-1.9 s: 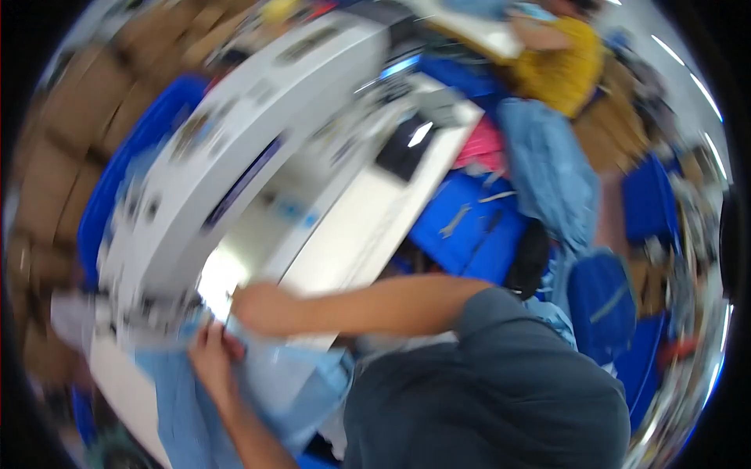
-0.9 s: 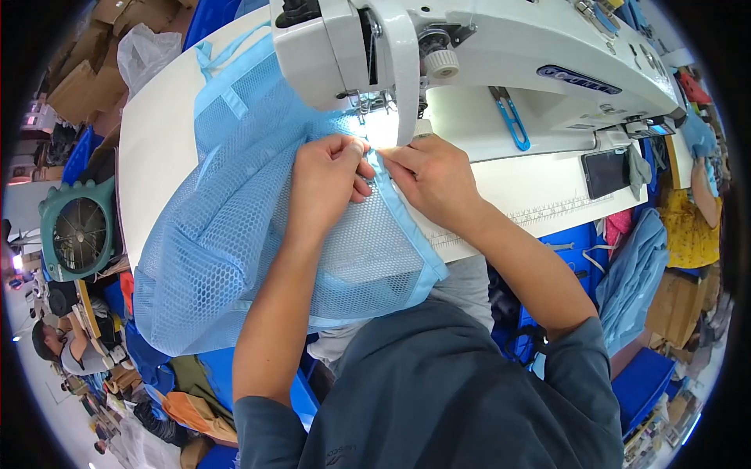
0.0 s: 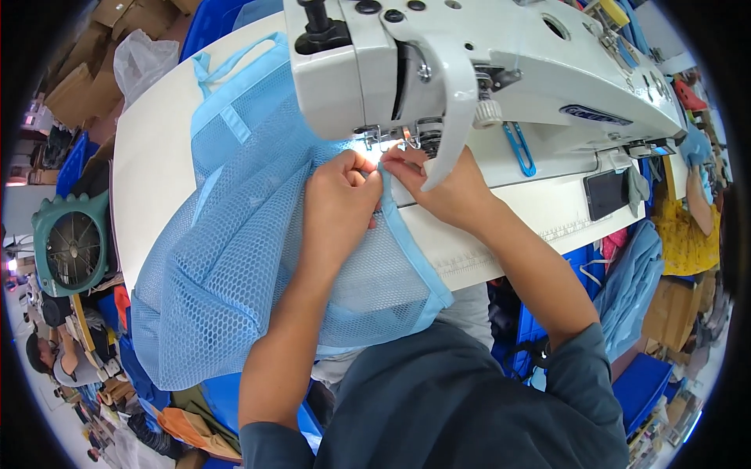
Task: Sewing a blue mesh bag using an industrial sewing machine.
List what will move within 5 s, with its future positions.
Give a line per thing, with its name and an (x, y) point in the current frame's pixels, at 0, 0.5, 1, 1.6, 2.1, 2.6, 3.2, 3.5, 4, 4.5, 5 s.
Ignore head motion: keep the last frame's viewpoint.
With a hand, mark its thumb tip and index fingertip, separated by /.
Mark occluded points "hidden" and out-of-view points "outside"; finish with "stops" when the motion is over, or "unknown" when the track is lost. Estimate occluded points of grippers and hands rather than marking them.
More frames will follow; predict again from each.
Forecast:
light blue mesh bag: (268, 234) (268, 238) (266, 239) (269, 240) (269, 241) (273, 244) (272, 248) (272, 248) (275, 249) (273, 247) (266, 242)
left hand: (375, 177)/(377, 182) (374, 177)/(381, 177) (375, 214)/(373, 188) (379, 219)/(377, 184) (378, 218)/(376, 183) (378, 220)/(375, 183) (379, 221)/(374, 184) (377, 219)/(372, 182) (376, 220)/(374, 181) (378, 217)/(372, 182) (378, 214)/(373, 177)
right hand: (389, 169)/(397, 163) (387, 173)/(395, 167) (391, 171)/(394, 160) (392, 170)/(398, 160) (392, 170)/(397, 159) (389, 173)/(393, 164) (390, 177)/(386, 168) (386, 177)/(391, 165) (392, 176)/(392, 166) (397, 190)/(384, 173) (394, 211)/(389, 195)

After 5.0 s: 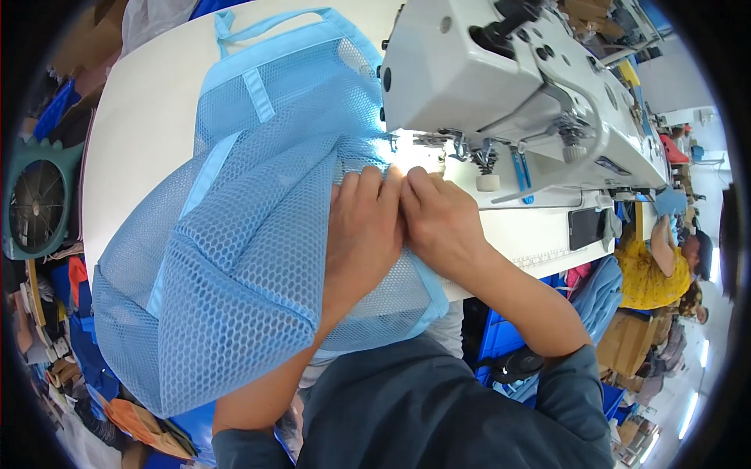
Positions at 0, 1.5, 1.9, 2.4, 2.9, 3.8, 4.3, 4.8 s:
light blue mesh bag: (265, 223) (280, 252) (270, 252) (269, 250) (267, 252) (264, 250) stops
left hand: (391, 212)/(395, 173) (373, 192)/(371, 185) (380, 187)/(378, 184) (381, 184)/(380, 174) (382, 181)/(377, 174) (376, 185)/(373, 177) (377, 184)/(376, 180) (383, 181)/(383, 176)
right hand: (406, 211)/(406, 195) (402, 191)/(401, 191) (407, 185)/(403, 184) (406, 185)/(405, 190) (403, 185)/(400, 185) (400, 189)/(397, 185) (387, 184)/(398, 186) (397, 183)/(405, 193)

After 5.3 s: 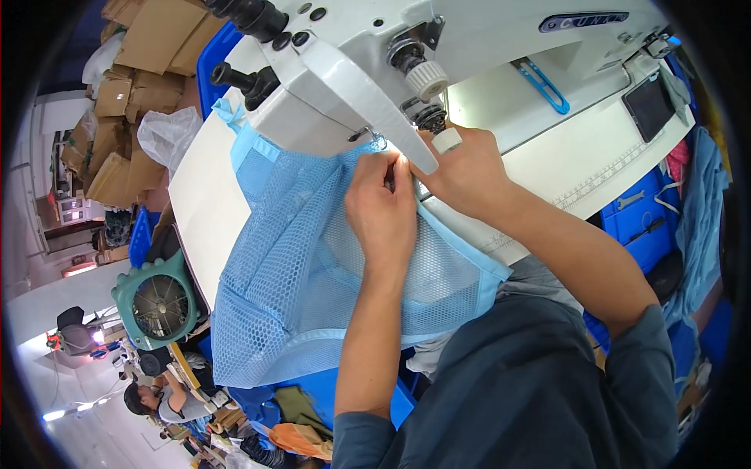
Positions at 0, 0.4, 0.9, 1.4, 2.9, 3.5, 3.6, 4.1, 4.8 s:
light blue mesh bag: (319, 258) (319, 255) (320, 255) (329, 252) (328, 247) (322, 252) (324, 248) (329, 268) (337, 276)
blue thread snips: (540, 84) (540, 84) (540, 84) (540, 84) (540, 84) (540, 84) (540, 84) (540, 84) (534, 63)
left hand: (404, 161)/(398, 159) (402, 160)/(396, 160) (407, 172)/(405, 161) (420, 188)/(417, 168) (433, 210)/(423, 174) (413, 195)/(407, 165) (412, 184)/(410, 159) (407, 171)/(402, 162) (409, 164)/(401, 159)
right hand: (412, 158)/(424, 160) (418, 159)/(426, 152) (407, 151)/(434, 150) (437, 156)/(448, 148) (428, 155)/(429, 147) (420, 174)/(425, 165) (422, 182)/(427, 172) (448, 226)/(467, 229) (533, 76)/(532, 59)

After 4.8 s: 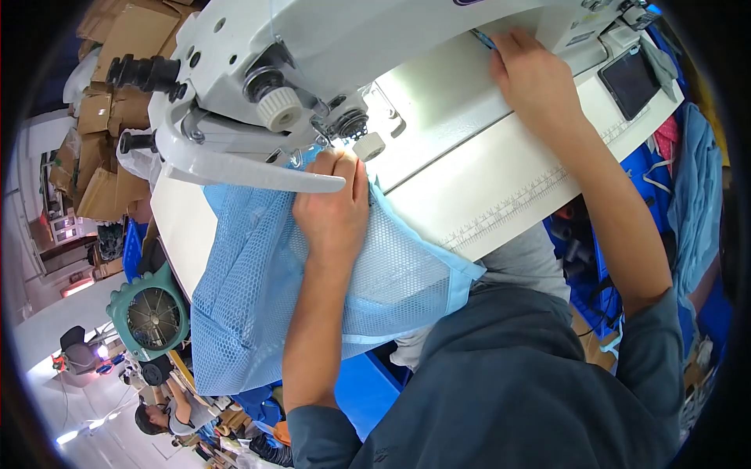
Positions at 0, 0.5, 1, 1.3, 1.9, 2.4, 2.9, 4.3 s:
blue thread snips: (493, 45) (414, 179) (396, 174) (399, 178) (392, 176) (394, 178) (391, 172) (394, 179)
right hand: (493, 58)/(491, 40) (412, 194)/(419, 171) (393, 190)/(409, 176) (396, 191)/(407, 172) (389, 191)/(404, 173) (395, 195)/(399, 165) (390, 186)/(404, 169) (394, 195)/(407, 183)

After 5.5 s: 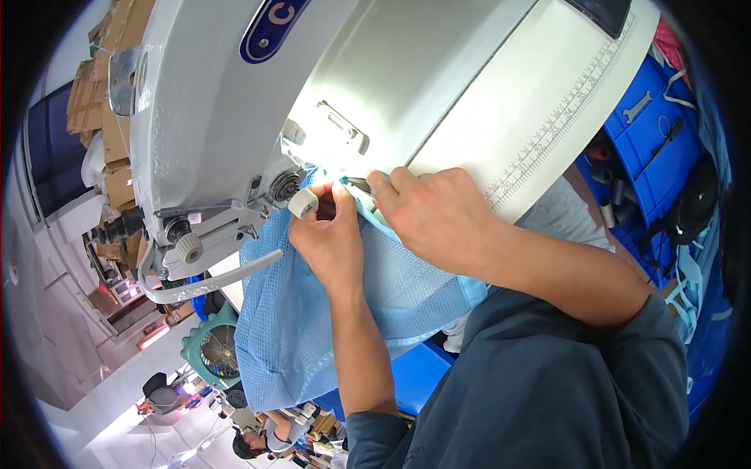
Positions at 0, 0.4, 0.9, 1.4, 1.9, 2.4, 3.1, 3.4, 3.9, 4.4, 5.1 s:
light blue mesh bag: (326, 303) (317, 306) (315, 305) (313, 294) (310, 279) (313, 273) (318, 275) (318, 278) (320, 290) (323, 296) (318, 292)
blue thread snips: (368, 188) (364, 191) (439, 105) (474, 72) (474, 72) (474, 72) (474, 72) (474, 72) (474, 72) (474, 72) (415, 156)
left hand: (337, 187)/(337, 191) (337, 193)/(336, 191) (338, 190)/(332, 183) (344, 184)/(337, 184) (379, 219)/(358, 193) (392, 220)/(367, 190) (395, 220)/(374, 193) (383, 214)/(359, 189) (354, 182)/(345, 176) (353, 183)/(342, 183) (344, 181)/(340, 181)
right hand: (398, 208)/(394, 191) (399, 211)/(395, 198) (433, 134)/(420, 99) (404, 223)/(379, 201) (387, 208)/(368, 191) (362, 174)/(364, 158) (381, 164)/(360, 161) (390, 179)/(365, 178) (412, 231)/(435, 227) (401, 166)/(406, 156) (425, 173)/(428, 145)

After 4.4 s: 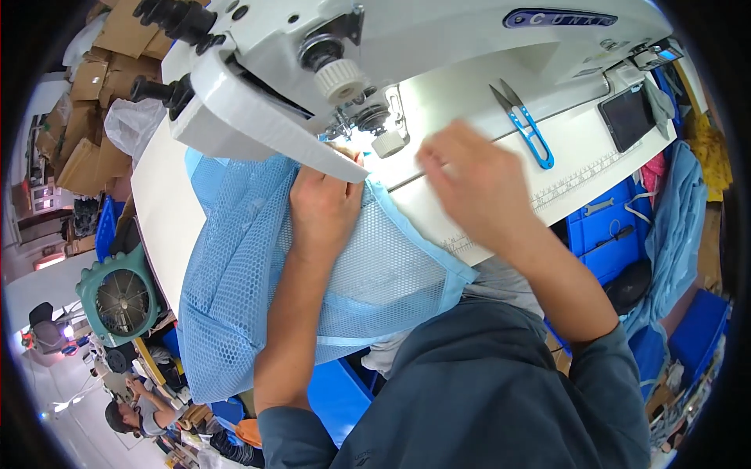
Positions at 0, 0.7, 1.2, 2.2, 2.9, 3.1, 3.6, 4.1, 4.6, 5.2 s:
blue thread snips: (524, 124) (448, 162) (416, 182) (396, 179) (395, 178) (392, 176) (393, 180) (389, 175) stops
right hand: (431, 164)/(439, 159) (450, 179)/(457, 159) (413, 204)/(435, 193) (396, 198)/(420, 199) (394, 197)/(417, 198) (389, 195)/(412, 193) (392, 198)/(415, 197) (388, 191)/(411, 192) stops

